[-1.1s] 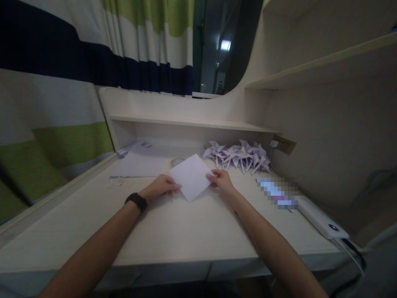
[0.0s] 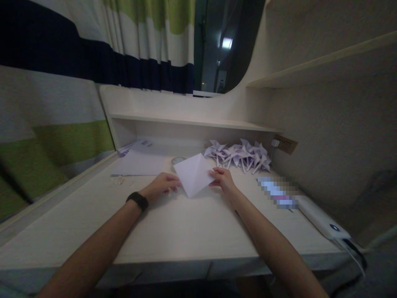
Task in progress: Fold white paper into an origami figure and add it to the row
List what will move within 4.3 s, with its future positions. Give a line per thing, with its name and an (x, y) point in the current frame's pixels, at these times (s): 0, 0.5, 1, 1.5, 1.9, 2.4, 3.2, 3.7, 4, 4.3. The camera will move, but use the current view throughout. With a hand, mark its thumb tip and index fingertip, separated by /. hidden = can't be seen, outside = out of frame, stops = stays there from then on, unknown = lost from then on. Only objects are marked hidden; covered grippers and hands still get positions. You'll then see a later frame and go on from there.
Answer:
white square sheet of paper: (194, 175) (199, 174) (197, 175) (192, 180) (196, 174) (197, 175) (201, 171) (196, 177) (190, 173) (188, 176)
left hand: (183, 184)/(182, 188) (187, 186)/(189, 189) (189, 185)/(190, 189) (188, 190)/(187, 194) (190, 184)/(191, 189) (189, 186)/(191, 189) (189, 180)/(186, 185) (187, 176)/(188, 178) (185, 173)/(182, 178) (183, 170)/(180, 179)
right hand: (209, 170)/(210, 172) (224, 161)/(207, 168) (204, 186)/(199, 175) (196, 185)/(193, 177) (198, 176)/(198, 177) (200, 175)/(199, 183) (204, 171)/(202, 177) (200, 174)/(200, 174) (190, 192)/(197, 167) (192, 186)/(194, 170)

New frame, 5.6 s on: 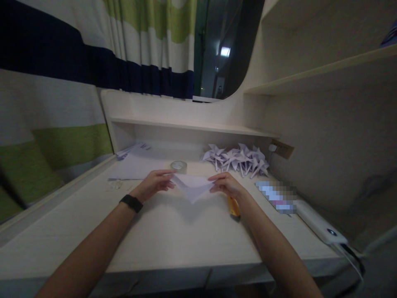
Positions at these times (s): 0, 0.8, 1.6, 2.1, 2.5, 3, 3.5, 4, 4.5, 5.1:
white square sheet of paper: (192, 187) (187, 180) (201, 186) (201, 185) (201, 185) (202, 186) (202, 185) (203, 188) (202, 188) (196, 190)
left hand: (174, 177)/(176, 172) (183, 180)/(182, 179) (191, 185)/(191, 179) (191, 183)/(190, 178) (191, 183)/(191, 177) (191, 183)/(191, 179) (190, 182)/(192, 180) (191, 183)/(193, 181) (200, 174)/(201, 167) (194, 173)/(197, 168)
right hand: (214, 184)/(209, 180) (203, 183)/(199, 173) (198, 184)/(203, 176) (198, 183)/(203, 175) (198, 184)/(203, 175) (197, 184)/(203, 175) (200, 181)/(204, 174) (214, 168)/(215, 171) (205, 166)/(207, 170) (196, 167)/(200, 171)

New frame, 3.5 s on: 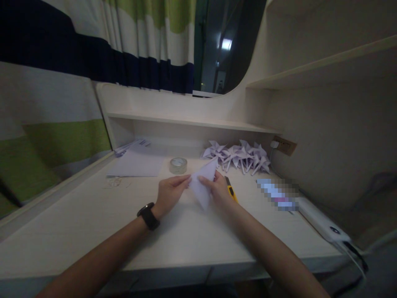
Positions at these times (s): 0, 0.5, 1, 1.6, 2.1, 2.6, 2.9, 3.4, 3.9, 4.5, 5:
white square sheet of paper: (203, 182) (204, 185) (202, 186) (196, 188) (194, 183) (193, 183) (194, 183) (194, 186) (194, 186) (193, 188) (193, 190)
left hand: (190, 179)/(192, 177) (191, 180)/(193, 178) (201, 171)/(202, 164) (194, 170)/(197, 165) (191, 169)/(194, 162) (190, 169)/(193, 162) (191, 169)/(194, 162) (189, 169)/(193, 163) (190, 170)/(194, 163) (187, 168)/(191, 163) (190, 171)/(192, 165)
right hand: (200, 178)/(204, 171) (215, 165)/(216, 168) (206, 163)/(208, 167) (196, 164)/(200, 167) (195, 156)/(197, 158) (194, 154)/(196, 156) (195, 155)/(197, 157) (192, 159)/(195, 161) (193, 156)/(198, 160) (192, 161)/(195, 167) (195, 161)/(197, 165)

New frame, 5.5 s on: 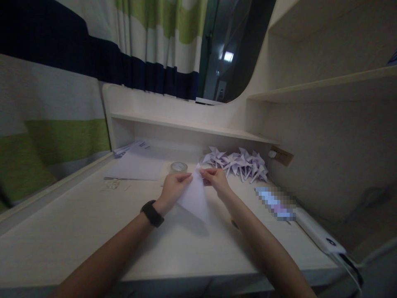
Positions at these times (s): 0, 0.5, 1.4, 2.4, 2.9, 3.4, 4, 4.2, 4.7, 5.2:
white square sheet of paper: (195, 197) (195, 199) (200, 186) (198, 183) (190, 189) (184, 197) (180, 191) (174, 181) (186, 193) (184, 194)
left hand: (193, 178)/(195, 176) (194, 180)/(195, 179) (196, 181)/(194, 185) (193, 179)/(190, 182) (192, 177)/(190, 182) (189, 181)/(184, 185) (184, 177)/(178, 180) (177, 170)/(172, 172) (190, 177)/(185, 182) (192, 182)/(187, 179)
right hand: (199, 171)/(198, 175) (199, 180)/(199, 184) (203, 179)/(206, 184) (201, 183)/(204, 186) (197, 191)/(201, 194) (191, 202)/(196, 204) (195, 207)/(198, 208) (209, 212)/(208, 210) (195, 189)/(194, 191) (194, 192)/(192, 193)

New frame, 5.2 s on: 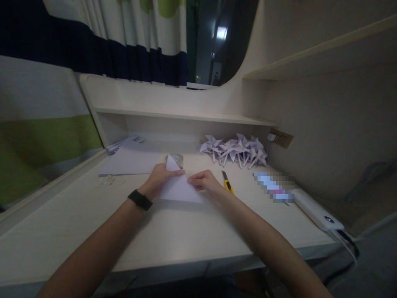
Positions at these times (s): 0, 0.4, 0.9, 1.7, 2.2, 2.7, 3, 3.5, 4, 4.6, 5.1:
white square sheet of paper: (178, 185) (164, 173) (188, 189) (196, 216) (207, 210) (209, 202) (199, 209) (186, 201) (188, 194) (200, 194) (190, 188)
left hand: (186, 172)/(181, 170) (168, 161)/(164, 159) (189, 172)/(186, 176) (193, 202)/(184, 209) (188, 201)/(180, 207) (178, 180)/(179, 184) (194, 196)/(189, 201) (181, 189)/(177, 193) (182, 186)/(177, 191) (173, 184)/(171, 189) (171, 153)/(170, 156)
right hand: (188, 182)/(187, 183) (195, 185)/(194, 187) (195, 183)/(195, 185) (196, 203)/(194, 205) (207, 198)/(206, 199) (210, 191)/(209, 192) (200, 197)/(199, 199) (212, 189)/(210, 189) (203, 171)/(202, 171) (207, 182)/(212, 186) (200, 197)/(199, 198)

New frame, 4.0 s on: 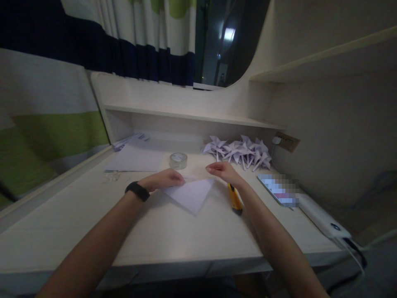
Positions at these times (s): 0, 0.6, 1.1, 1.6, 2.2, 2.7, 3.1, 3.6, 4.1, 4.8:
white square sheet of paper: (192, 194) (204, 194) (194, 187) (196, 203) (198, 201) (196, 209) (185, 208) (190, 211) (190, 206) (191, 207)
yellow utility knife: (234, 197) (234, 197) (234, 197) (233, 190) (225, 191) (222, 197) (221, 198) (219, 200) (216, 207) (217, 211)
left hand: (186, 185)/(181, 190) (178, 183)/(175, 188) (177, 152)/(176, 155) (199, 208)/(205, 196) (198, 196)/(201, 195) (196, 196)/(200, 194) (190, 196)/(191, 190) (195, 193)/(196, 194) (192, 187)/(193, 188) (196, 205)/(203, 195)
right hand: (208, 171)/(206, 171) (211, 182)/(216, 186) (204, 197)/(203, 198) (228, 187)/(233, 182) (231, 195)/(227, 186) (229, 203)/(223, 196) (229, 202)/(221, 198) (227, 205)/(220, 197) (224, 210)/(217, 202) (223, 215)/(215, 205)

